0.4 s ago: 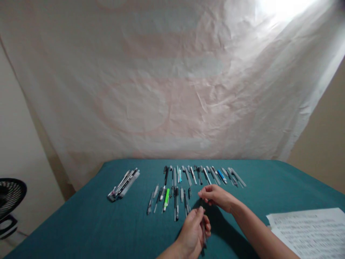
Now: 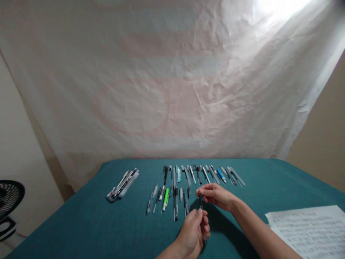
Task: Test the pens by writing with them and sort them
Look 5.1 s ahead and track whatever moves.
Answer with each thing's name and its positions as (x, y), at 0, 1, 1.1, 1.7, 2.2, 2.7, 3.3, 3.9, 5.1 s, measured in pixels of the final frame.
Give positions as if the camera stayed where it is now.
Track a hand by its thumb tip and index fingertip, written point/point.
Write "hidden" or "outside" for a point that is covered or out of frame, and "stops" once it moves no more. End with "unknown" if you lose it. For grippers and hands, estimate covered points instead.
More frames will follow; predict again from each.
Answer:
black-grip clear pen: (203, 219) (202, 219) (202, 219) (203, 217) (203, 217) (203, 216) (201, 217) (211, 224) (202, 196)
thin ink refill: hidden hidden hidden hidden hidden hidden (199, 182) (204, 184) (192, 211)
left hand: (201, 208)/(205, 213) (201, 207)/(205, 212) (201, 207)/(205, 212) (202, 207)/(206, 213) (202, 208)/(206, 212) (202, 208)/(206, 212) (200, 207)/(204, 212) (211, 216)/(214, 223) (211, 217)/(215, 227)
right hand: (200, 191)/(198, 194) (199, 189)/(201, 195) (200, 190)/(199, 193) (199, 184)/(196, 186) (193, 198)/(191, 195) (190, 198)/(191, 197) (200, 187)/(199, 189) (205, 180)/(206, 183) (202, 180)/(201, 182)

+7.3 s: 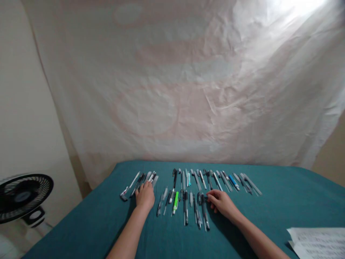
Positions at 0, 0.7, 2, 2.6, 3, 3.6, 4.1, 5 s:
frosted grey pen: hidden (157, 185) (208, 216) (205, 220) (216, 230) (216, 230) (211, 224) (191, 191)
left hand: (151, 189)/(154, 183) (155, 188)/(153, 189) (211, 194)/(215, 203) (209, 196)/(213, 205) (217, 207)/(221, 214) (213, 206)/(220, 212) (208, 201)/(214, 208) (192, 188)/(193, 189)
right hand: (208, 196)/(206, 197) (208, 194)/(207, 195) (211, 189)/(209, 198) (210, 189)/(210, 197) (210, 191)/(210, 192) (211, 192)/(210, 192) (208, 196)/(210, 201) (207, 191)/(208, 203)

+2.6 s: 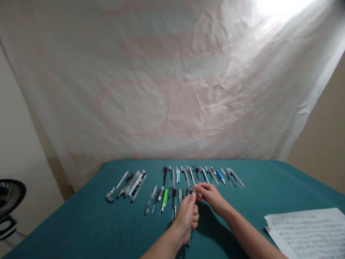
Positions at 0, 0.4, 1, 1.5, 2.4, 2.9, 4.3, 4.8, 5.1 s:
frosted grey pen: (191, 216) (201, 225) (201, 225) (196, 219) (178, 188) stops
left hand: (195, 192)/(199, 201) (203, 202)/(206, 208) (199, 202)/(205, 207) (194, 197)/(200, 204) (179, 186)/(180, 186) (177, 186)/(179, 188) stops
right hand: (196, 185)/(197, 193) (197, 188)/(197, 188) (198, 188)/(197, 188) (194, 192)/(196, 197) (193, 187)/(195, 199) (193, 189)/(193, 196) (192, 190)/(191, 195) stops

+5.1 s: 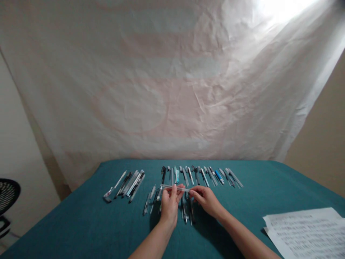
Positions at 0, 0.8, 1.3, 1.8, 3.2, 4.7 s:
frosted grey pen: (175, 188) (174, 188) (174, 187) (175, 187) (167, 186) (189, 193)
thin ink refill: hidden hidden hidden (191, 190) (204, 191) (202, 214)
left hand: (175, 185)/(175, 188) (173, 185)/(173, 188) (174, 185)/(174, 188) (175, 185)/(175, 188) (166, 183)/(168, 185) (190, 192)/(189, 195)
right hand: (191, 192)/(189, 196) (200, 195)/(197, 195) (197, 200)/(199, 198) (193, 192)/(194, 194) (218, 201)/(214, 203) (192, 197)/(194, 202)

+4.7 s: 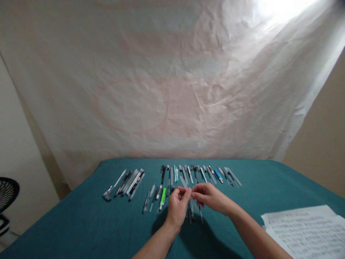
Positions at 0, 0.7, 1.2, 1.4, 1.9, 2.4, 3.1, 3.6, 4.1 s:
frosted grey pen: (188, 191) (204, 203) stops
frosted grey pen with dark end: hidden hidden hidden hidden hidden (165, 193) (212, 215) (213, 217) (214, 218)
left hand: (190, 190)/(189, 193) (143, 181)/(143, 177) (137, 183)/(136, 183) (138, 183)/(137, 182) (140, 185)/(138, 187) (177, 180)/(177, 184) (213, 207)/(216, 216) (215, 210)/(219, 220) (212, 208)/(219, 220)
right hand: (192, 195)/(193, 200) (205, 204)/(202, 194) (200, 201)/(200, 197) (199, 201)/(200, 197) (201, 200)/(202, 197) (200, 177)/(197, 181) (211, 191)/(205, 195) (213, 192)/(207, 198) (212, 193)/(208, 199)

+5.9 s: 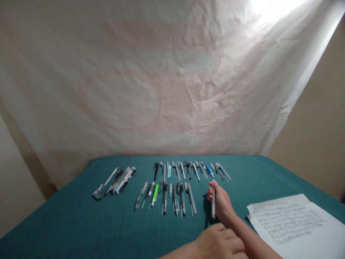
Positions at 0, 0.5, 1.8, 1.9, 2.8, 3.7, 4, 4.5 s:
frosted grey pen with dark end: (213, 201) (203, 208) (203, 223) (199, 221) (189, 220) (175, 197) (180, 193) (178, 193)
frosted pen cap: (213, 186) (202, 185) (201, 181) (199, 183) (192, 186) stops
left hand: outside (206, 189)/(209, 195) (201, 197)/(205, 205) (197, 198)/(202, 201) (187, 200)/(192, 200) (172, 188)/(175, 189) (183, 194)/(185, 191) (183, 193)/(184, 193)
right hand: (214, 181)/(209, 183) (203, 185)/(196, 187) (201, 181)/(197, 183) (197, 182)/(195, 184) (195, 188)/(191, 181) (191, 201)/(189, 216) (197, 195)/(198, 209) (196, 198)/(196, 205)

